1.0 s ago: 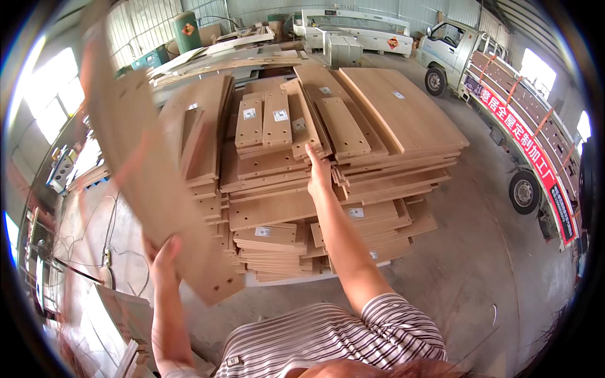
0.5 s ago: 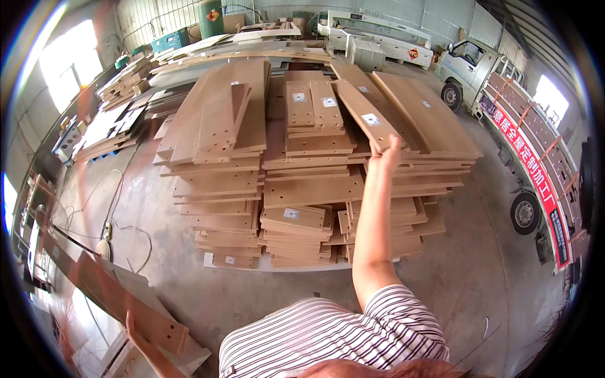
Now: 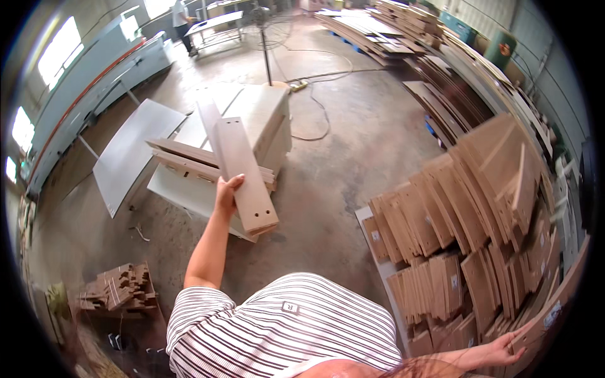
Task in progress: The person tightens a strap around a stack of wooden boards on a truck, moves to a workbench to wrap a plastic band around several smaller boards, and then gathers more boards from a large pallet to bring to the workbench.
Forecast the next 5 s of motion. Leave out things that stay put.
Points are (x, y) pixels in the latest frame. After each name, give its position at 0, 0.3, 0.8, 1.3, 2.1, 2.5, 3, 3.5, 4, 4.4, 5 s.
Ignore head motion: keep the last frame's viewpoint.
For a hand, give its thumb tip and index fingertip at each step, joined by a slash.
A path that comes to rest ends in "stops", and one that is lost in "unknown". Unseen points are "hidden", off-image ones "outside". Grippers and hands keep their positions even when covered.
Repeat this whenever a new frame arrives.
bunch of narrow drilled wooden boards: (241, 170) (239, 153) (201, 159) (200, 156) (200, 156) (200, 156) (197, 154) stops
narrow wooden boards with white label: (558, 302) (541, 177) (294, 68) (222, 120) (204, 160) (206, 162) (202, 156) stops
stack of long wooden boards: (194, 161) (194, 161) (194, 161) (194, 161) (194, 161) (186, 178) (181, 167) (174, 174) (179, 163) stops
white plastic strapping band: hidden hidden (215, 114) (215, 114) (215, 114) (215, 114) (215, 114) (218, 104) (212, 76) (177, 93) (167, 116)
left hand: (242, 175)/(244, 172) (241, 157)/(238, 158) (209, 161)/(196, 165) (219, 131)/(214, 149) (215, 166)/(200, 159) (200, 191)/(194, 212) (219, 177)/(204, 199) (217, 184)/(202, 197) (211, 109)/(208, 106) (159, 167)/(156, 166) (168, 213)/(165, 212)
right hand: (523, 346)/(527, 343) (536, 229)/(528, 195) (361, 84)/(348, 82) (264, 115)/(256, 123) (257, 114)/(258, 121) (227, 147)/(223, 149) (209, 165)/(203, 159) (222, 110)/(221, 107) (211, 97)/(209, 94) (209, 79)/(205, 79) (209, 48)/(208, 48)

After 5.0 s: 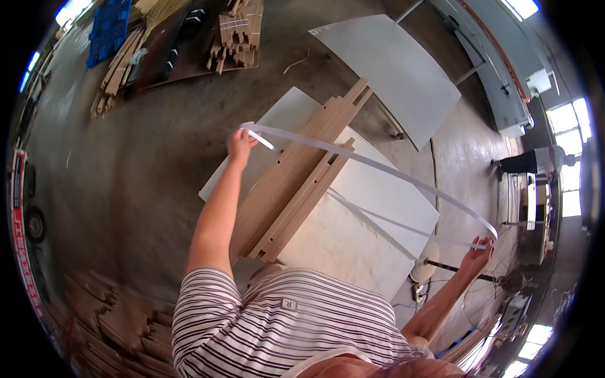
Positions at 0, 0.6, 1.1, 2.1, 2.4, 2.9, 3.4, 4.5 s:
stack of long wooden boards: (282, 175) (282, 175) (282, 175) (282, 175) (311, 159) (289, 160) (293, 155) (305, 146)
white plastic strapping band: (369, 163) (358, 195) (402, 191) (386, 209) stops
left hand: (247, 128)/(253, 124) (263, 137)/(268, 133) (265, 144)/(266, 141) (269, 224)/(266, 196) (252, 245)/(242, 212) (224, 256)/(201, 230) (237, 236)/(218, 210) (238, 240)/(217, 212)
right hand: (489, 242)/(490, 239) (480, 249)/(482, 244) (463, 243)/(467, 237) (373, 234)/(381, 226) (388, 263)/(401, 261) (387, 270)/(394, 271) (386, 266)/(392, 270) (388, 271)/(391, 273)

